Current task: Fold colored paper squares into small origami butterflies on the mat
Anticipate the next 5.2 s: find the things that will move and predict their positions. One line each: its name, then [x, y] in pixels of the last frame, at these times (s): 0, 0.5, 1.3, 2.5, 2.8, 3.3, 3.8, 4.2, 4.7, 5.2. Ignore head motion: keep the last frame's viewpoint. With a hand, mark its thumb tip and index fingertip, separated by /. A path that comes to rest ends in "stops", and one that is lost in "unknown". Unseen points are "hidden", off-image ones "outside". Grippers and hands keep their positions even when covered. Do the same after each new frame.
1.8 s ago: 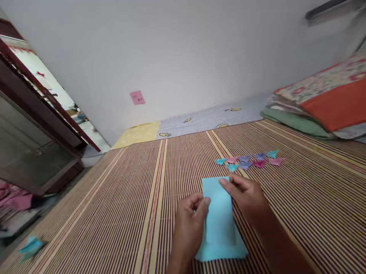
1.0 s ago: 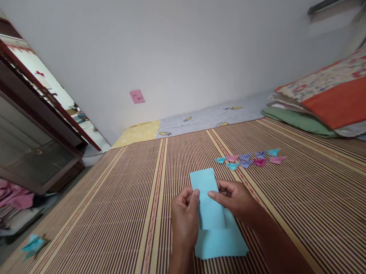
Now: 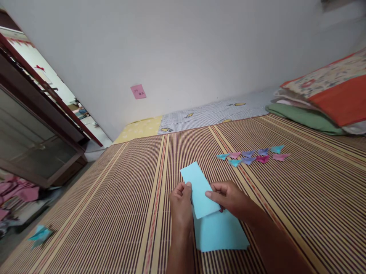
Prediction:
light blue folded paper sheet: [200, 190] [197, 190] [220, 203] [218, 192] [213, 183] [210, 178] [208, 177] [207, 174] [207, 176] [210, 183]
left hand: [192, 180]/[190, 192] [188, 181]/[191, 193] [210, 186]/[211, 199] [212, 194]/[204, 198] [211, 186]/[206, 184] [203, 181]/[203, 182] [199, 180]/[197, 184] [197, 180]/[194, 186] [199, 181]/[194, 185] [201, 183]/[199, 187]
right hand: [204, 192]/[216, 202] [202, 200]/[214, 213] [221, 177]/[226, 184] [228, 176]/[231, 183] [224, 168]/[224, 173] [223, 168]/[219, 166] [221, 169]/[220, 170] [221, 169]/[219, 170] [221, 170]/[221, 170] [222, 175]/[222, 173]

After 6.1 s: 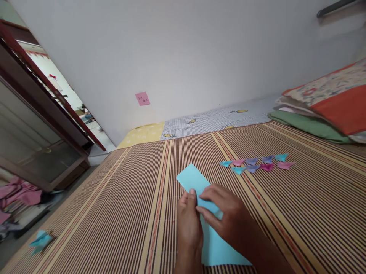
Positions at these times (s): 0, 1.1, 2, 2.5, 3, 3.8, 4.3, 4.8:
light blue folded paper sheet: [199, 188] [216, 201] [228, 209] [212, 200] [212, 202] [221, 210] [216, 206] [206, 199]
left hand: [197, 186]/[201, 192] [208, 192]/[215, 192] [220, 198]/[225, 216] [206, 191]/[210, 204] [207, 192]/[212, 202] [214, 195]/[217, 213] [209, 193]/[214, 209] [200, 188]/[202, 202]
right hand: [202, 202]/[201, 203] [221, 181]/[222, 191] [228, 176]/[229, 189] [214, 185]/[225, 200] [212, 199]/[214, 208] [227, 180]/[232, 194] [214, 188]/[228, 201] [210, 193]/[226, 204]

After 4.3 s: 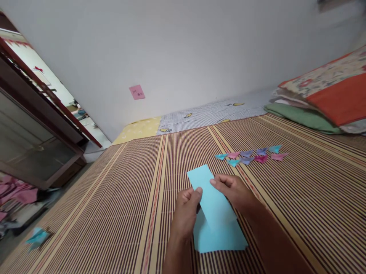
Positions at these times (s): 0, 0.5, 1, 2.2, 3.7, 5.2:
light blue folded paper sheet: [211, 197] [201, 191] [202, 190] [198, 175] [193, 176] [191, 176]
left hand: [204, 186]/[209, 200] [195, 181]/[197, 194] [191, 183]/[195, 199] [203, 186]/[204, 186] [190, 181]/[193, 186] [191, 180]/[195, 190]
right hand: [209, 180]/[222, 192] [205, 185]/[220, 195] [203, 193]/[208, 201] [208, 173]/[208, 176] [198, 181]/[200, 178] [195, 186]/[200, 195]

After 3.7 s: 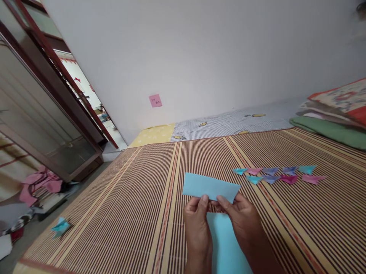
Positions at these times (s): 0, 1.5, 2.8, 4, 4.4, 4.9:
light blue folded paper sheet: [210, 188] [208, 188] [191, 188] [209, 225] [208, 206] [219, 204]
left hand: [207, 194]/[210, 199] [209, 193]/[212, 204] [184, 188]/[182, 188] [200, 193]/[200, 193] [201, 193]/[204, 186] [204, 192]/[217, 188]
right hand: [216, 194]/[217, 191] [212, 200]/[217, 210] [207, 205]/[207, 212] [216, 234]/[200, 228] [209, 218]/[208, 225] [219, 203]/[218, 202]

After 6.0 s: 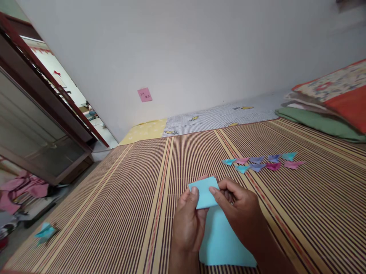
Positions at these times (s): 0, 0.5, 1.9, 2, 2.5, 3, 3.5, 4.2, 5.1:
left hand: [197, 185]/[203, 179] [196, 184]/[204, 177] [193, 186]/[195, 185] [190, 184]/[193, 184] [189, 185]/[190, 183] [190, 186]/[191, 183] [192, 186]/[192, 184] [193, 185]/[193, 178] [193, 184]/[194, 186]
right hand: [213, 188]/[218, 199] [213, 184]/[217, 197] [216, 184]/[221, 191] [217, 184]/[222, 187] [215, 185]/[218, 196] [215, 185]/[218, 195] stops

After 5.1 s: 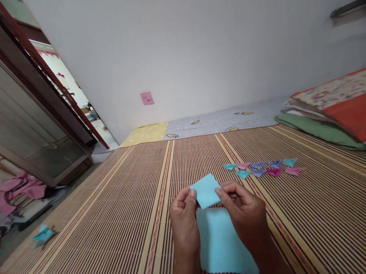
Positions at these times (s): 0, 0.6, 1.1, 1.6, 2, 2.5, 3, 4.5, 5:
light blue folded paper sheet: [206, 191] [207, 192] [214, 202] [225, 195] [226, 195] [228, 192] [219, 206] [202, 199] [206, 199]
left hand: [194, 188]/[195, 190] [195, 188]/[196, 190] [202, 192]/[204, 198] [207, 194]/[214, 200] [222, 203]/[220, 214] [217, 198]/[209, 198] [209, 195]/[207, 200] [185, 194]/[188, 200] [190, 193]/[192, 200]
right hand: [218, 189]/[221, 197] [218, 188]/[221, 197] [217, 188]/[218, 190] [227, 180]/[229, 185] [231, 180]/[231, 186] [235, 179]/[235, 184] [219, 187]/[221, 195] [200, 211]/[210, 221] [205, 200]/[206, 207]

